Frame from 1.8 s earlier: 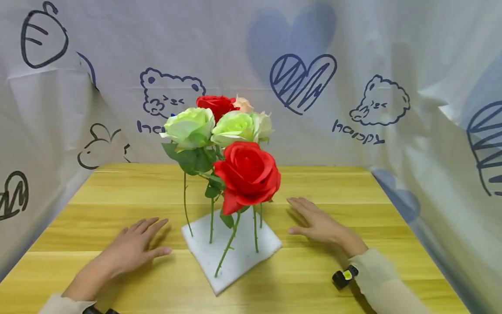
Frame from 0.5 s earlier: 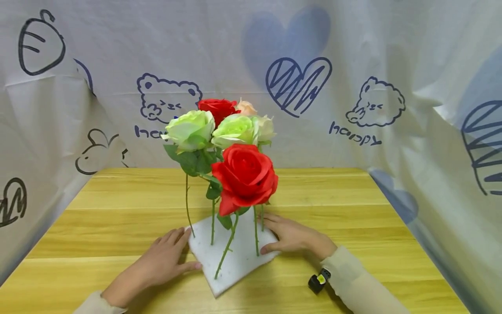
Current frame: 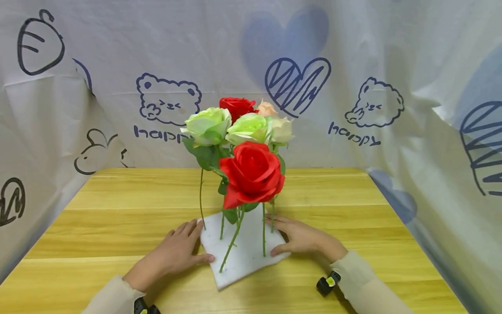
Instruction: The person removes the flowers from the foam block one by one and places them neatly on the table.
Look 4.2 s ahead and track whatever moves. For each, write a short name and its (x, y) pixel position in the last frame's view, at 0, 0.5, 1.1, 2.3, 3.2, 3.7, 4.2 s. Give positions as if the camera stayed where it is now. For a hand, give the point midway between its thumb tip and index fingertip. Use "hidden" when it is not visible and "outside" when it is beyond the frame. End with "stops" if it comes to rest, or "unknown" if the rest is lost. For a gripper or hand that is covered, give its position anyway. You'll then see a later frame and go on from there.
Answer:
white foam block: (244, 244) (253, 239) (260, 233) (268, 224) stops
red rose: (247, 196) (253, 188) (256, 182) (265, 170) (267, 169) (266, 169) (252, 168)
blue rose: (202, 178) (216, 172) (231, 166) (243, 159) stops
pale green rose: (215, 158) (227, 152) (239, 140) (249, 130) (261, 146) stops
left hand: (210, 233) (220, 226) (228, 218) (236, 210) (244, 226) stops
right hand: (265, 232) (275, 234) (283, 235) (290, 227) stops

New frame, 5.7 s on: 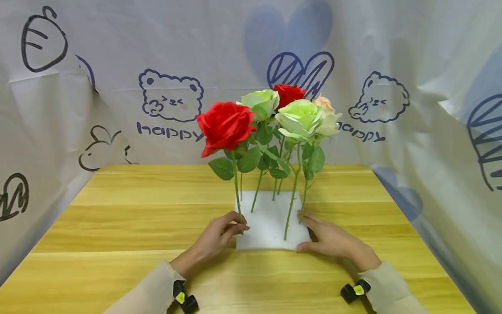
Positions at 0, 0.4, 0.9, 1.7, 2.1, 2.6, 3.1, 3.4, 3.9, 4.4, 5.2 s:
red rose: (234, 158) (216, 147) (198, 145) (197, 162) (201, 168) (211, 178) (212, 182) (214, 189) (219, 201) (226, 205) (228, 211)
left hand: (243, 222) (230, 210) (219, 209) (215, 221) (217, 223) (219, 225) (220, 229) (220, 230) (219, 230) (224, 230) (229, 233)

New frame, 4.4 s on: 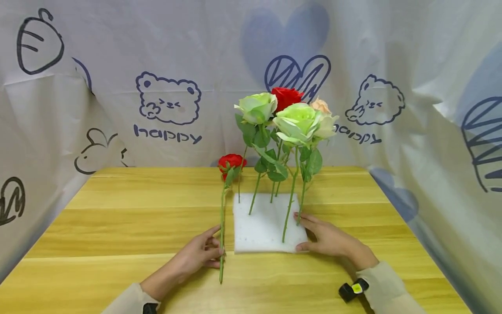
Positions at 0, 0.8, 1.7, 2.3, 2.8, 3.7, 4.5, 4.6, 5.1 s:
left hand: (222, 232) (227, 235) (226, 234) (227, 217) (230, 203) (235, 190) (239, 187) stops

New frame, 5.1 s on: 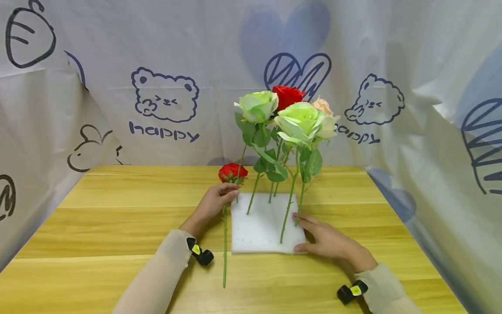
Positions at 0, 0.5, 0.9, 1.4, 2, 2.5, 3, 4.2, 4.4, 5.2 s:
blue rose: (242, 157) (243, 157) (242, 156) (237, 153) (234, 137) (227, 133) (217, 130) (213, 143) (212, 151) (208, 176)
left hand: (238, 188) (239, 189) (239, 189) (237, 188) (236, 184) (229, 182) (222, 183) (214, 200) (213, 205) (208, 223)

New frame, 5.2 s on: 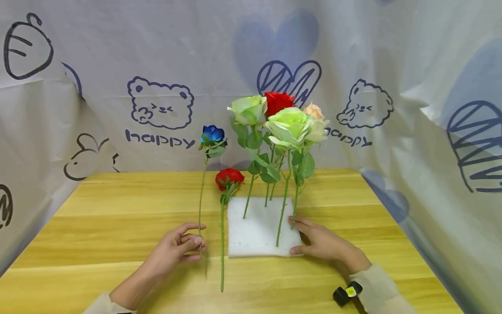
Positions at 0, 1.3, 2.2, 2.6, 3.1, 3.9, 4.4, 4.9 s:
blue rose: (203, 181) (207, 214) (208, 224) (207, 225) (194, 225) (202, 216) stops
left hand: (205, 228) (208, 249) (208, 253) (206, 250) (204, 246) (205, 244) (209, 232) (222, 216)

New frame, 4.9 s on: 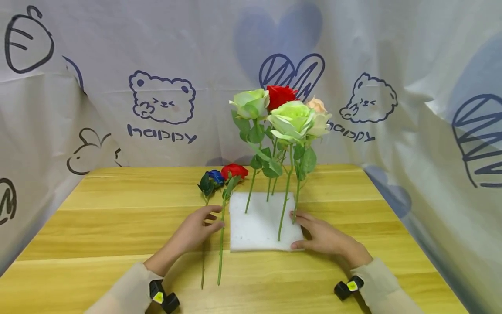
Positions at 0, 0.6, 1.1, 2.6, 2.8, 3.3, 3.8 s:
pale green rose: (256, 141) (256, 141) (256, 141) (257, 141) (258, 142) (253, 140) (246, 137)
left hand: (224, 211) (237, 200) (246, 197) stops

